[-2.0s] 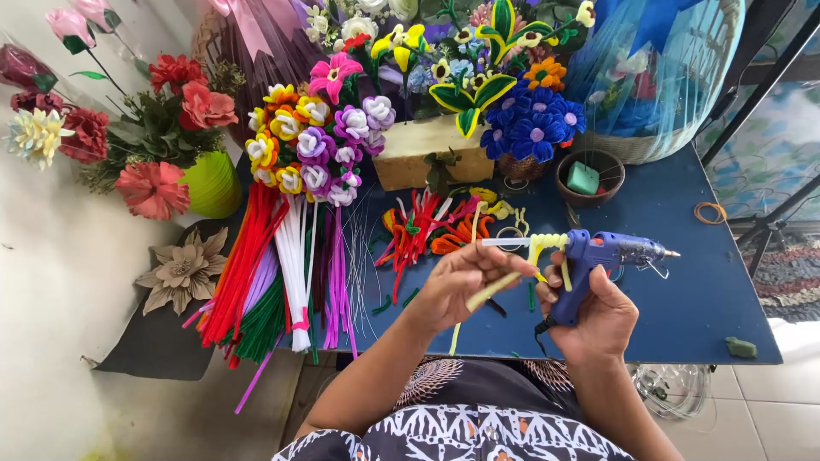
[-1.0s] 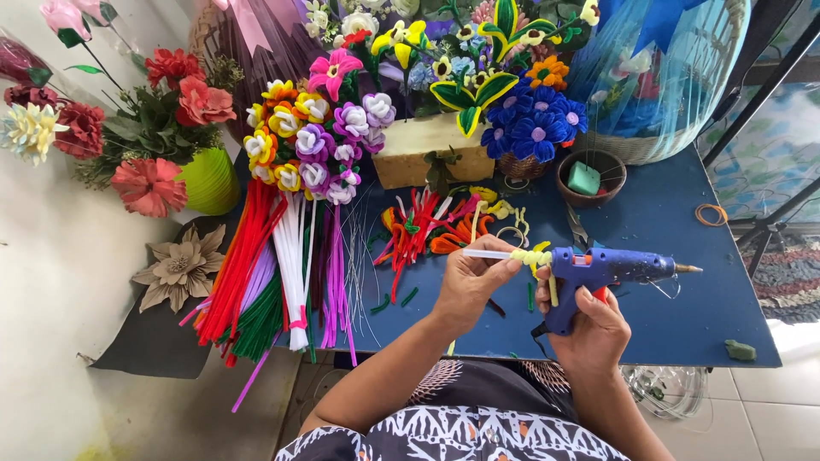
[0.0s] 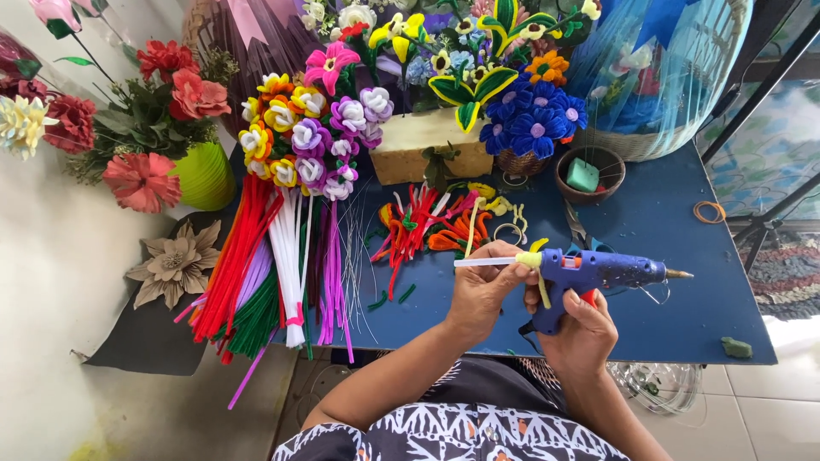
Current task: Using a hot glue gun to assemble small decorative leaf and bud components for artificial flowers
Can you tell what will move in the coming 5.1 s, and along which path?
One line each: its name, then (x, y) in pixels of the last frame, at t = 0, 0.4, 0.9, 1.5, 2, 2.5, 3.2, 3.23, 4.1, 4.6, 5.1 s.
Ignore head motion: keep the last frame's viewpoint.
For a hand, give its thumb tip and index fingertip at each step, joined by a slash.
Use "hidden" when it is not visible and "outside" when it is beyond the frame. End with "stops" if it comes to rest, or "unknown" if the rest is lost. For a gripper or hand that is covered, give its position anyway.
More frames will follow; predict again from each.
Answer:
blue hot glue gun: (587, 273) (587, 270) (589, 274) (590, 273) (577, 278) (572, 278) (564, 258) (565, 258) (543, 261) (535, 262) (529, 267)
coiled pale yellow pipe cleaner: (529, 260) (528, 260) (527, 266) (526, 270) (507, 279) (507, 274) (506, 252) (507, 252) (490, 252) (484, 248) (478, 257)
left hand: (532, 268)/(528, 261) (529, 271)/(529, 258) (519, 288)/(518, 259) (507, 301)/(519, 263) (458, 239)/(484, 239) (507, 287)/(510, 263) (505, 255)/(494, 234) (504, 257)/(491, 240) (498, 259)/(501, 253) (497, 258)/(497, 255) (493, 268)/(492, 264)
right hand: (566, 298)/(556, 275) (572, 292)/(554, 263) (575, 297)/(549, 268) (578, 298)/(551, 270) (563, 305)/(545, 276) (556, 304)/(539, 278) (552, 284)/(535, 264) (552, 284)/(534, 264) (530, 283)/(517, 268) (518, 276)/(514, 270) (510, 282)/(507, 279)

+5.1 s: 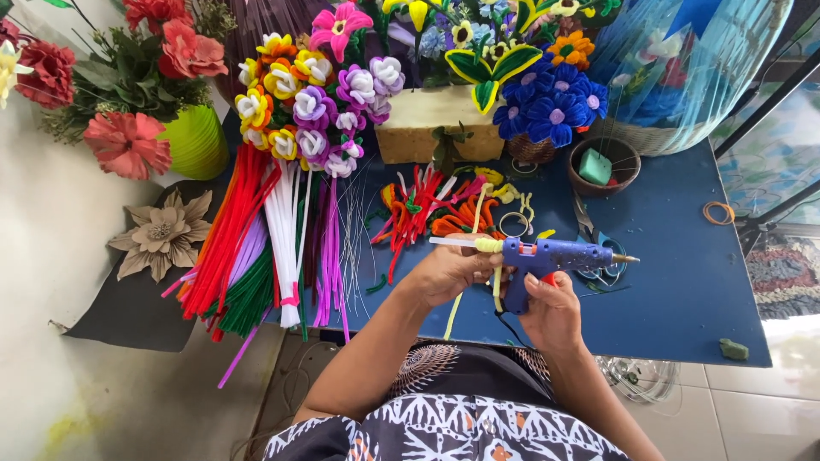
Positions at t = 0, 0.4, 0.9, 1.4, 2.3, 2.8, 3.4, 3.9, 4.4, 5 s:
blue hot glue gun: (542, 259) (545, 255) (540, 249) (520, 263) (475, 278) (471, 277) (475, 298) (485, 307) (487, 311) (488, 287)
coiled pale yellow pipe cleaner: (489, 246) (494, 248) (501, 259) (492, 254) (474, 234) (475, 233) (484, 242) (493, 263) (497, 252) (487, 252)
left hand: (506, 259)/(504, 254) (506, 259)/(509, 232) (501, 274)/(517, 237) (505, 261)/(520, 248) (478, 225)/(484, 248) (475, 227)/(479, 242) (484, 239)/(485, 251) (499, 270)/(496, 266) (494, 249)/(499, 268) (490, 264)/(488, 253)
right hand: (521, 273)/(518, 270) (538, 275)/(525, 265) (550, 256)/(515, 266) (532, 257)/(501, 288) (487, 262)/(481, 230) (482, 271)/(490, 237) (491, 260)/(505, 269) (502, 267)/(511, 291) (500, 271)/(494, 256) (500, 263)/(496, 256)

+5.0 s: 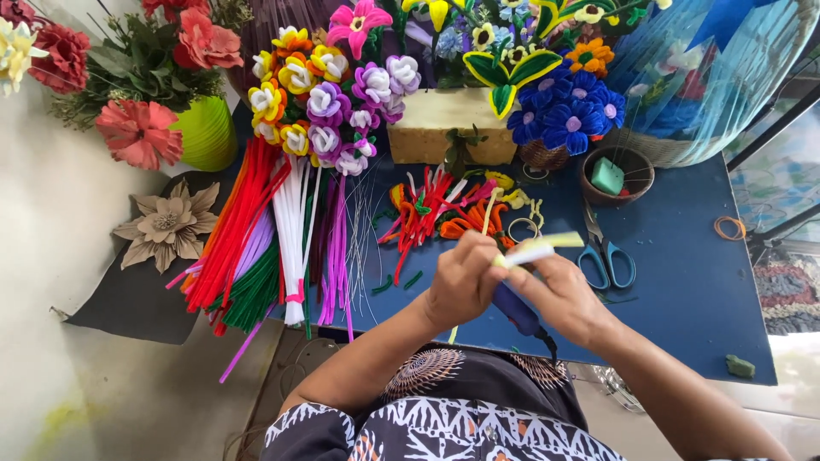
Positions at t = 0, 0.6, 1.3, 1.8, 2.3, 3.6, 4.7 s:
blue hot glue gun: (506, 300) (510, 275) (605, 217) (630, 163) (624, 166) (616, 172) (616, 172)
coiled pale yellow pipe cleaner: (502, 261) (496, 251) (486, 253) (483, 248) (474, 251) (479, 267) (484, 282)
left hand: (506, 274)/(502, 262) (509, 258)/(513, 229) (491, 260)/(489, 249) (480, 252)/(488, 237) (479, 256)/(479, 240) (483, 271)/(488, 255) (483, 287)/(491, 273)
right hand: (512, 272)/(508, 264) (508, 286)/(502, 278) (593, 254)/(619, 223) (624, 190)/(651, 165) (623, 190)/(646, 164) (492, 280)/(487, 294) (503, 293)/(496, 290)

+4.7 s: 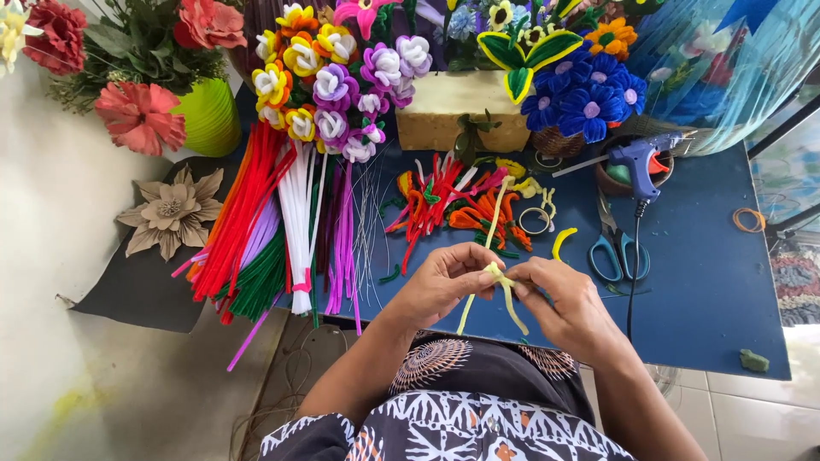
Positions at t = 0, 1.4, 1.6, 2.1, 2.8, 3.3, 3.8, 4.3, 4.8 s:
coiled pale yellow pipe cleaner: (495, 271) (495, 260) (495, 262) (498, 272) (491, 268) (493, 261) (494, 254) (496, 257) (496, 262)
left hand: (494, 277)/(502, 262) (496, 273)/(495, 251) (497, 274)/(500, 255) (495, 270)/(502, 261) (487, 257)/(494, 257) (482, 252)/(484, 250) (479, 245)/(484, 246) (485, 250)/(485, 247) (489, 263)/(495, 251)
right hand: (515, 283)/(508, 280) (524, 271)/(519, 266) (516, 280)/(504, 268) (503, 301)/(504, 293) (502, 287)/(504, 285) (513, 271)/(518, 275) (515, 264)/(519, 268) (515, 266)/(517, 272) (511, 270)/(512, 274)

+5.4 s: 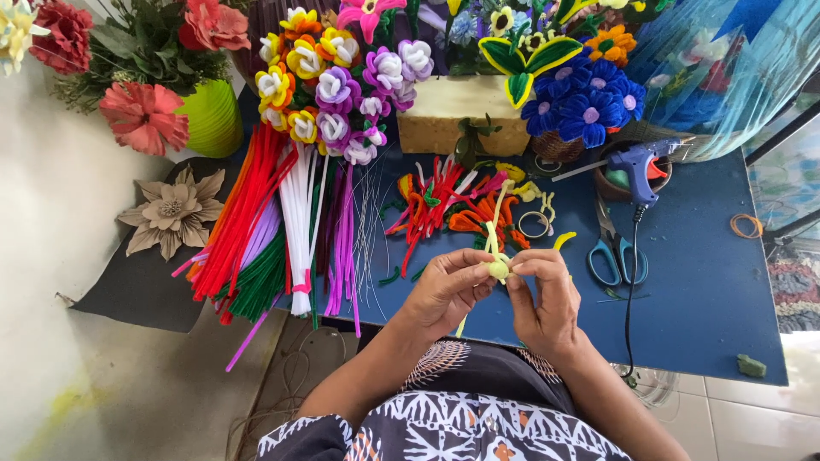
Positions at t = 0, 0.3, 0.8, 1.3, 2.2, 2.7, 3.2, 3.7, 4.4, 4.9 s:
coiled pale yellow pipe cleaner: (498, 268) (498, 269) (482, 254) (491, 274) (499, 285) (497, 286) (499, 288) (496, 280) (503, 285) (518, 287)
left hand: (488, 272)/(494, 258) (494, 275)/(498, 262) (482, 253)/(486, 243) (491, 271)/(499, 265) (495, 278)/(502, 280) (491, 284)/(496, 291) (488, 281)/(492, 283) (483, 271)/(486, 266) (506, 284)/(505, 266) (527, 298)/(529, 268)
right hand: (512, 274)/(515, 271) (504, 276)/(502, 284) (496, 276)/(494, 264) (496, 266)/(497, 262) (506, 278)/(511, 264) (526, 274)/(532, 284) (525, 287)/(532, 301) (519, 290)/(534, 246) (515, 284)/(508, 284) (525, 298)/(507, 292)

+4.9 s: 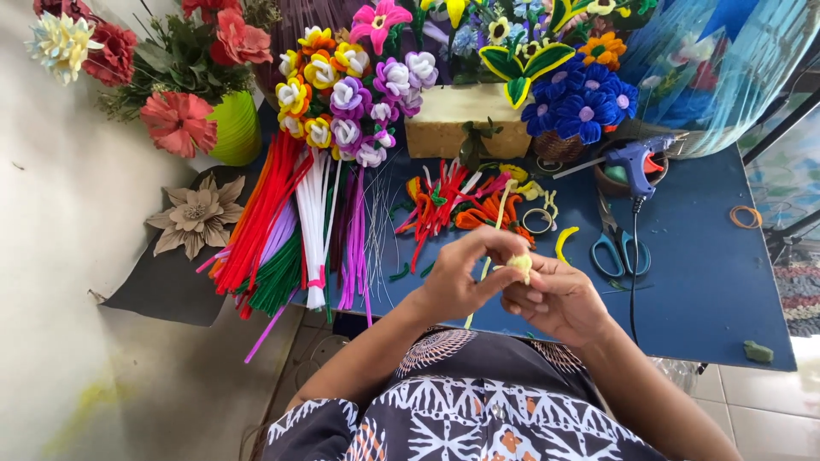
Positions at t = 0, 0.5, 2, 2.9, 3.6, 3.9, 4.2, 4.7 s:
coiled pale yellow pipe cleaner: (520, 264) (513, 261) (510, 253) (513, 248) (505, 257) (504, 259) (505, 262) (506, 270)
left hand: (528, 270)/(529, 242) (519, 267)/(522, 253) (507, 262)/(520, 243) (509, 256)/(511, 237) (508, 266)/(503, 252) (506, 270)/(504, 256) (510, 276)/(502, 259) (506, 278)/(508, 268)
right hand: (528, 277)/(511, 273) (516, 270)/(510, 274) (530, 254)/(524, 263) (517, 258)/(524, 256) (512, 262)/(512, 266) (515, 266)/(514, 271) (515, 265)/(513, 271) (513, 273)/(519, 278)

